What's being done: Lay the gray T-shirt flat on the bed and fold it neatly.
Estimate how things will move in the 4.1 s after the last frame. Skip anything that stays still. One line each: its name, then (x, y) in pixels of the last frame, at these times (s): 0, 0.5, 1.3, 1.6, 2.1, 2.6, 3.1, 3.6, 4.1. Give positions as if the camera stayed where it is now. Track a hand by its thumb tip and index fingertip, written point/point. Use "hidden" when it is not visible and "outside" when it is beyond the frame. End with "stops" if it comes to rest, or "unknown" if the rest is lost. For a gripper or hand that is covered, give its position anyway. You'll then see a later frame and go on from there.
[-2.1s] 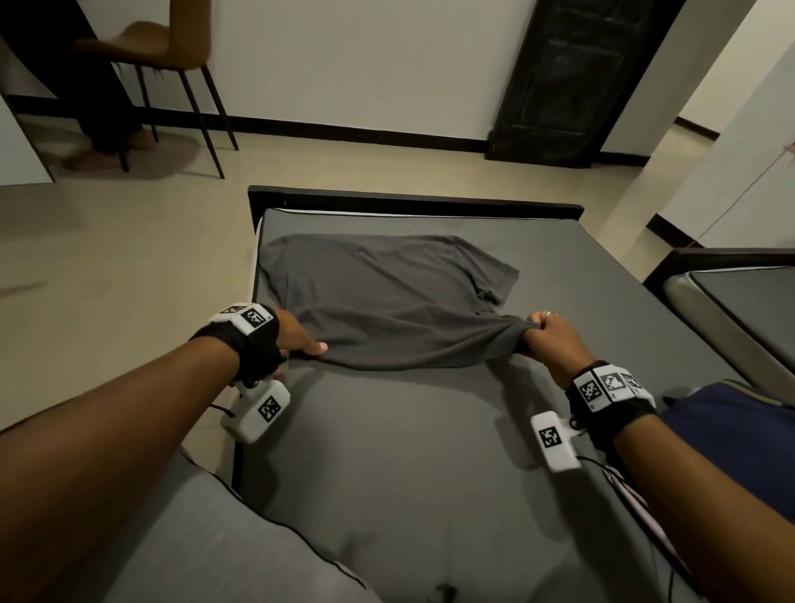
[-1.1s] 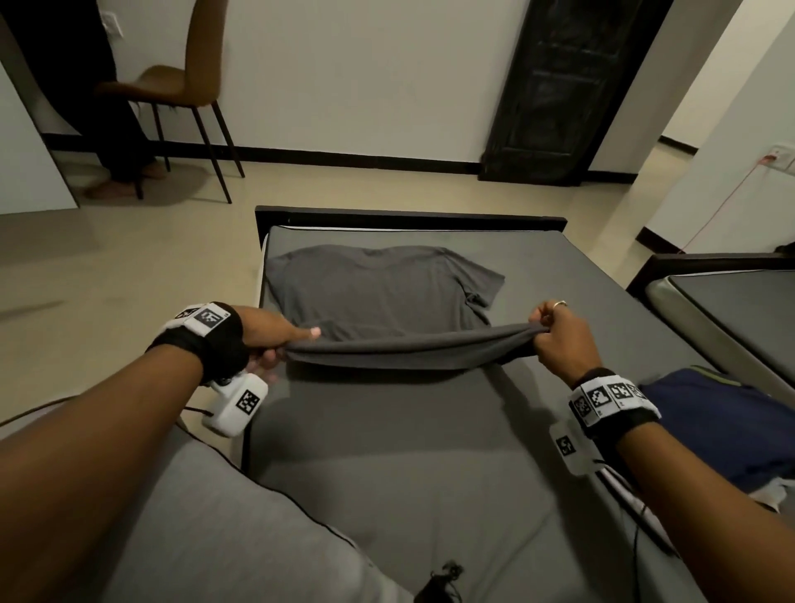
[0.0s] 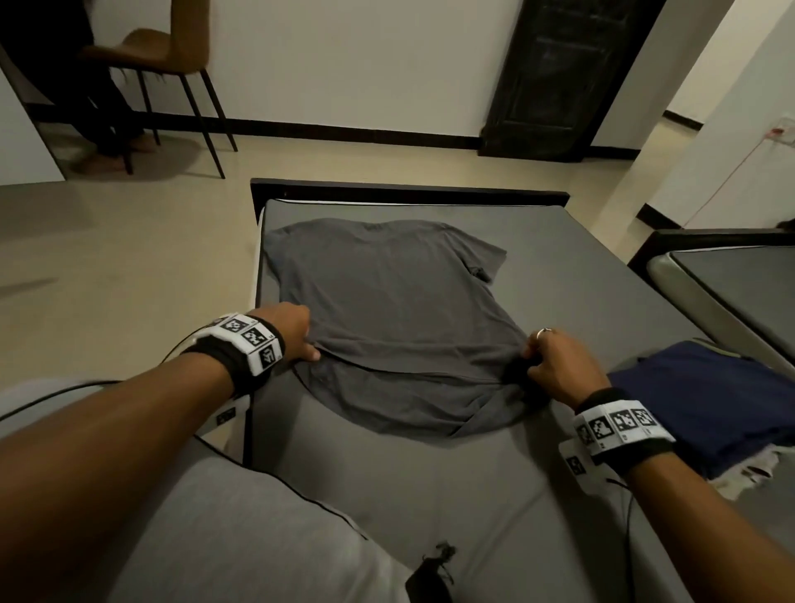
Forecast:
gray T-shirt: (397, 317) (395, 317) (393, 325) (397, 331) (399, 355) (404, 355) (410, 352) (408, 341) (406, 356)
left hand: (321, 354)/(300, 336) (309, 333)/(305, 329) (271, 365)/(269, 360) (258, 398)/(260, 394) (278, 467)/(275, 468) (317, 429)/(302, 433) (300, 380)/(283, 378) (286, 397)/(270, 400) (289, 475)/(281, 466)
right hand: (537, 372)/(527, 360) (549, 344)/(550, 350) (564, 359)/(555, 356) (594, 367)/(579, 359) (623, 419)/(615, 410) (636, 443)/(620, 434) (564, 451)/(599, 466) (649, 412)/(642, 397) (621, 437)/(623, 434)

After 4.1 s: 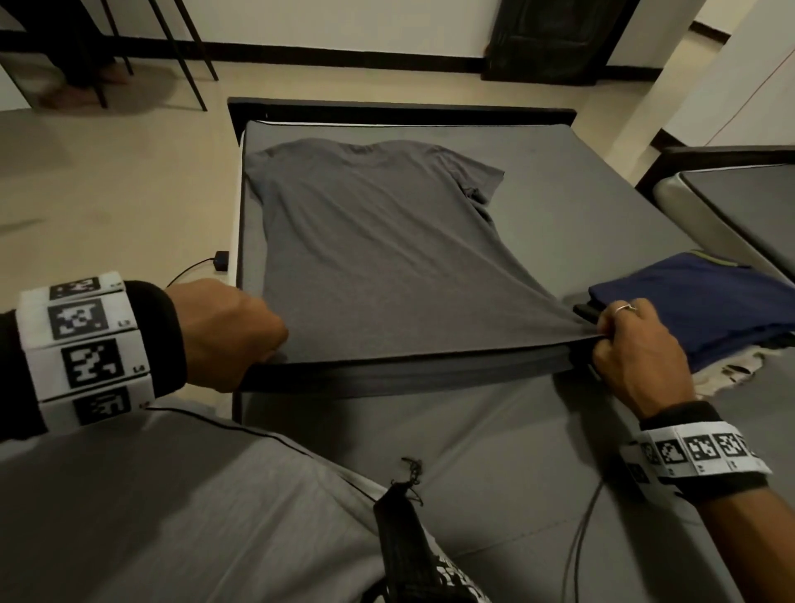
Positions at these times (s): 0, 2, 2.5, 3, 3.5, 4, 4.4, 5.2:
gray T-shirt: (388, 261) (396, 308) (385, 296) (392, 293) (396, 297) (395, 292) (395, 300) (396, 300)
left hand: (273, 370)/(265, 363) (238, 178)/(231, 184) (267, 176)/(259, 189) (254, 161)/(249, 181) (263, 159)/(258, 163) (248, 131)/(251, 135) (244, 161)/(236, 202) (225, 166)/(207, 192)
right hand: (605, 339)/(606, 336) (461, 203)/(492, 191) (477, 186)/(493, 194) (495, 165)/(499, 184) (486, 193)/(500, 195) (487, 196)/(506, 201) (487, 196)/(506, 201) (487, 192)/(500, 197)

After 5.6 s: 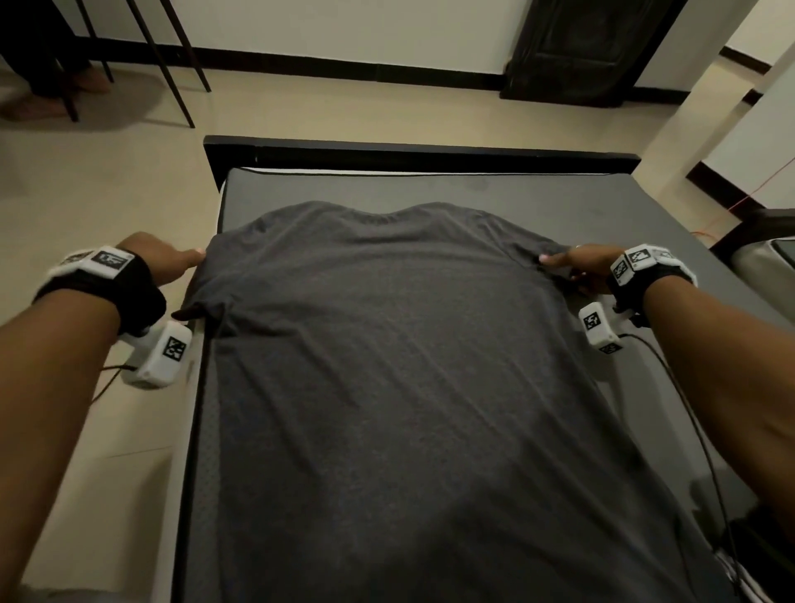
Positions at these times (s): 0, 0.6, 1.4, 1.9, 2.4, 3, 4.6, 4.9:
gray T-shirt: (416, 398) (395, 378) (416, 402) stops
left hand: (210, 249)/(173, 262) (267, 208)/(254, 210) (366, 367)/(369, 294) (308, 338)/(242, 287) (339, 390)/(301, 297) (241, 425)/(226, 344) outside outside
right hand: (532, 263)/(554, 269) (473, 218)/(476, 213) (420, 328)/(424, 266) (487, 315)/(524, 277) (408, 341)/(430, 271) outside/(271, 523) outside/(583, 582) outside

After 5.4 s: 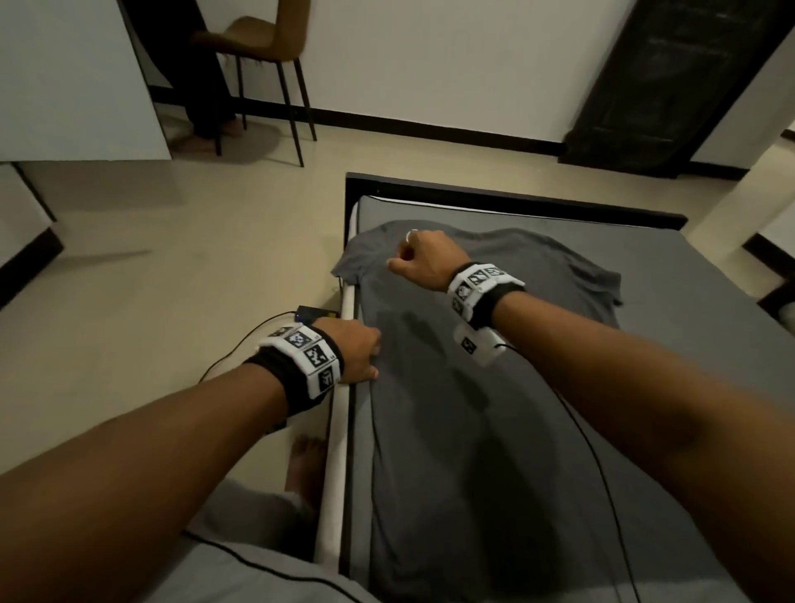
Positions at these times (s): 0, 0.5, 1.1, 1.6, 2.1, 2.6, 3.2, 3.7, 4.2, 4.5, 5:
gray T-shirt: (503, 392) (508, 372) (509, 374) (504, 378) (514, 387) (521, 394) (519, 401) (518, 403) (523, 394) (528, 389) (532, 392)
left hand: (381, 373)/(369, 354) (384, 366)/(376, 336) (408, 339)/(388, 341) (396, 362)/(384, 359) (439, 434)/(429, 380) (486, 455)/(492, 378) (464, 513)/(439, 491) unknown
right hand: (389, 263)/(406, 268) (345, 262)/(349, 255) (403, 233)/(410, 247) (420, 246)/(424, 246) (434, 248)/(439, 249) (429, 238)/(442, 245) (425, 252)/(440, 245) (428, 252)/(440, 248) (427, 239)/(431, 247) (462, 231)/(466, 235) (462, 233)/(466, 241)

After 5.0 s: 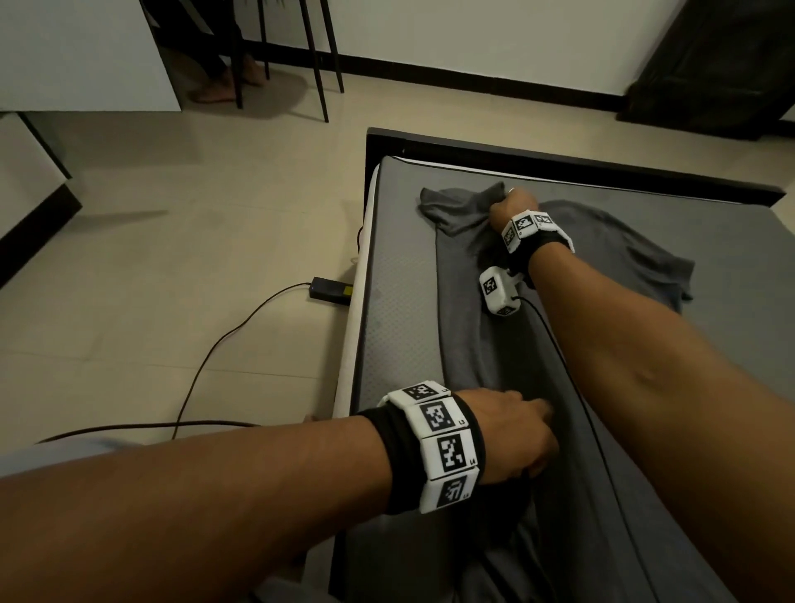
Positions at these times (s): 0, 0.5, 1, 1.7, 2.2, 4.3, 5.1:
gray T-shirt: (565, 392) (566, 394) (586, 396) (558, 399) (556, 389) (548, 364) (564, 356)
left hand: (514, 468)/(528, 469) (546, 525)/(559, 489) (536, 487)/(543, 470) (584, 361)/(590, 347) (572, 263)/(572, 264) (534, 240)/(524, 245) (541, 206)/(518, 215)
right hand: (498, 204)/(502, 214) (464, 198)/(466, 206) (437, 245)/(447, 228) (640, 262)/(686, 263) (618, 227)/(634, 224) (675, 536)/(674, 510) (651, 546)/(683, 517)

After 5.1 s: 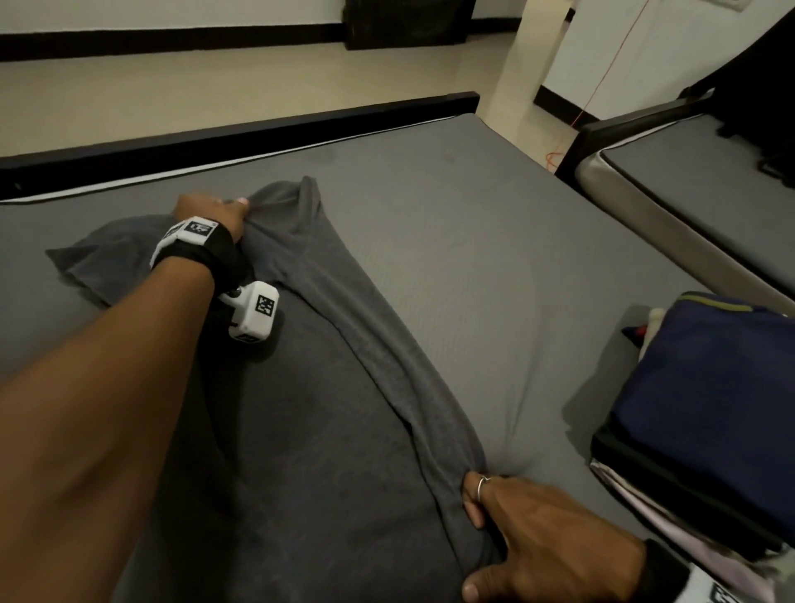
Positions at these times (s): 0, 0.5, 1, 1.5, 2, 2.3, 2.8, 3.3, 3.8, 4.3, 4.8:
gray T-shirt: (317, 398) (314, 407) (321, 403) (315, 439) (302, 534) (308, 573) (304, 559) (300, 568) (298, 563) outside (305, 475)
left hand: (245, 200)/(230, 219) (265, 231)/(241, 216) (309, 194)/(296, 200) (345, 265)/(346, 251) outside outside outside outside outside outside outside/(209, 533)
right hand: (456, 595)/(479, 517) (457, 600)/(477, 521) (457, 600)/(478, 519) outside/(479, 531) outside/(494, 559) outside outside outside outside outside (456, 440)/(429, 422)

